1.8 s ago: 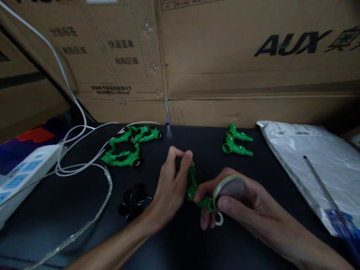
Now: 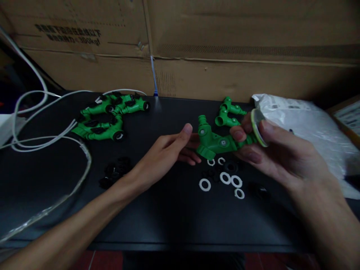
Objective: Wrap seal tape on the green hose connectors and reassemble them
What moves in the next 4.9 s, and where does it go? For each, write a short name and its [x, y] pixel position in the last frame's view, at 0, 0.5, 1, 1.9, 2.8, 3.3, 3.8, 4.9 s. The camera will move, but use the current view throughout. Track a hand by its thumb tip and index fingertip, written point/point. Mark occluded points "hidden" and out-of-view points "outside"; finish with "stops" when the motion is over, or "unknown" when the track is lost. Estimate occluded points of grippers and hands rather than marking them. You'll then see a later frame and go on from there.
green Y-shaped hose connector: [213, 144] [190, 135] [203, 125] [216, 111] stops
roll of seal tape: [259, 127] hidden hidden [307, 177] [314, 171] stops
blue-handled screwdriver: [315, 170] [315, 170] [315, 170] [315, 170] [336, 185] outside hidden hidden
green Y-shaped hose connector: [107, 132] [107, 132] [107, 132] [107, 132] [126, 136] [172, 161] [179, 175] [180, 187]
left hand: [201, 127]/[206, 147] [200, 137]/[196, 136] [201, 119]/[197, 119] [173, 156]/[181, 143] [126, 143]/[127, 129] [170, 178]/[177, 148] [183, 178]/[191, 165] [188, 191]/[193, 179]
right hand: [253, 125]/[249, 128] [271, 102]/[254, 113] [314, 187]/[302, 176] [264, 179]/[249, 169] [309, 207]/[309, 202] [348, 203]/[348, 204] unknown

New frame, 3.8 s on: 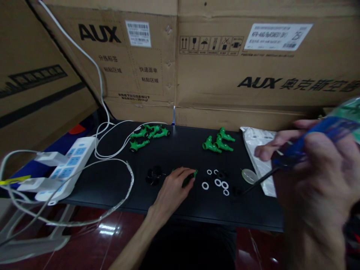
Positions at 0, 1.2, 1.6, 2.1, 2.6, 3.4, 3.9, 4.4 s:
blue-handled screwdriver: hidden [219, 145] [201, 144] [212, 148] [214, 148] [214, 146] [217, 142] [217, 141]
green Y-shaped hose connector: [190, 178] [191, 184] [189, 183] [189, 183] [189, 184] [188, 183] [187, 183] [188, 187]
left hand: [193, 179]/[198, 171] [196, 185]/[199, 178] [194, 185]/[197, 179] [193, 185]/[196, 179] [193, 184]/[196, 179] [192, 184]/[195, 178] [192, 183]/[195, 177] [191, 181]/[198, 176]

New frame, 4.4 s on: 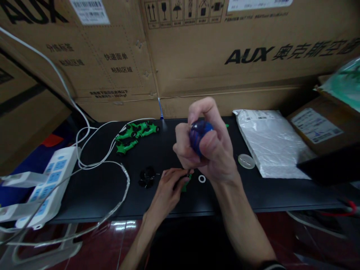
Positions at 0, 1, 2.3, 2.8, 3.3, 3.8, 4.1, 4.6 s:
blue-handled screwdriver: [199, 140] [183, 141] [194, 147] [195, 146] [304, 145] [263, 167] [248, 166] [241, 163]
green Y-shaped hose connector: [184, 184] [186, 186] [188, 189] [190, 186] [189, 181] [192, 180] [192, 185] [175, 188]
small black valve knob: hidden hidden hidden hidden [183, 179] [185, 178] [181, 175] [151, 185]
left hand: [186, 178]/[193, 172] [186, 176]/[188, 175] [186, 177]/[190, 178] [194, 184]/[190, 170] [191, 180]/[193, 171] [194, 182]/[194, 171] [190, 176]/[191, 168] [159, 181]/[160, 177]
right hand: [200, 125]/[191, 122] [147, 155]/[162, 148] [145, 173]/[167, 156] [149, 158]/[164, 156] [299, 91]/[293, 133] [249, 143]/[250, 159] [237, 146]/[236, 161] [295, 112]/[251, 156]

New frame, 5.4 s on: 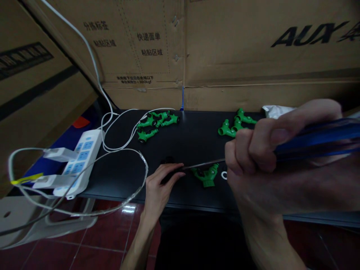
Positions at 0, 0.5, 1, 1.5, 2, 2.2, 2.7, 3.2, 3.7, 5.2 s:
blue-handled screwdriver: [276, 154] [263, 150] hidden [217, 161] [197, 186] [201, 185] [201, 190] [199, 192] [195, 189] outside
green Y-shaped hose connector: [207, 177] [207, 177] [207, 177] [207, 177] [207, 177] [207, 177] [207, 177] [207, 177] [207, 177] [236, 176]
small black valve knob: [173, 173] [174, 174] [171, 175] [169, 171] [168, 179] [168, 178] [166, 184] [160, 189] [155, 183] hidden
left hand: [182, 173]/[183, 166] [182, 174]/[183, 168] [179, 173]/[181, 168] [179, 171]/[175, 163] [172, 176]/[176, 170] [172, 180]/[176, 172] [167, 183]/[172, 181] [166, 184]/[169, 187] [160, 178]/[161, 185] [218, 176]/[221, 170]

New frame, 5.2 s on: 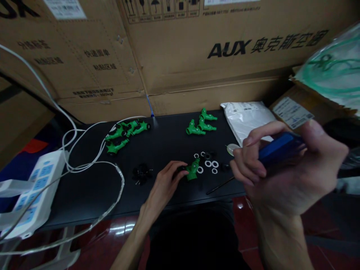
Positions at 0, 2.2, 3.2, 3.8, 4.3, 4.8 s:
blue-handled screwdriver: [265, 155] [134, 153] [154, 130] [140, 136] [134, 130] [142, 131]
green Y-shaped hose connector: [192, 170] [178, 182] [181, 178] stops
left hand: [186, 173]/[188, 167] [175, 178]/[177, 176] [176, 179]/[179, 175] [175, 178]/[178, 174] [173, 178]/[178, 174] [170, 174]/[177, 176]
right hand: [313, 110]/[261, 144] [113, 141]/[127, 157] [151, 121]/[152, 120] [145, 117]/[123, 136] [126, 147]/[129, 120] [116, 157]/[124, 131]

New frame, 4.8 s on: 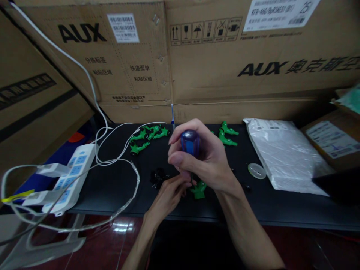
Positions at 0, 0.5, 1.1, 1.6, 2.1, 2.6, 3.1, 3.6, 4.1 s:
blue-handled screwdriver: [190, 146] [191, 149] [201, 152] [200, 152] [206, 145] [271, 164] [283, 180] [307, 191] outside
small black valve knob: hidden hidden hidden hidden [188, 188] [174, 184] [155, 181] [159, 182] [167, 194]
left hand: [188, 183]/[194, 187] [186, 185]/[191, 188] [183, 185]/[189, 191] [187, 187]/[189, 193] [188, 187]/[193, 191] [175, 183]/[179, 181] [160, 180]/[161, 179] [163, 184]/[166, 180] [173, 196]/[176, 193]
right hand: [167, 166]/[174, 144] [161, 171]/[170, 152] [160, 181]/[171, 159] [161, 185]/[173, 162] [169, 153]/[182, 150] [256, 131]/[252, 149] [269, 150]/[263, 166] [293, 162]/[285, 176] outside

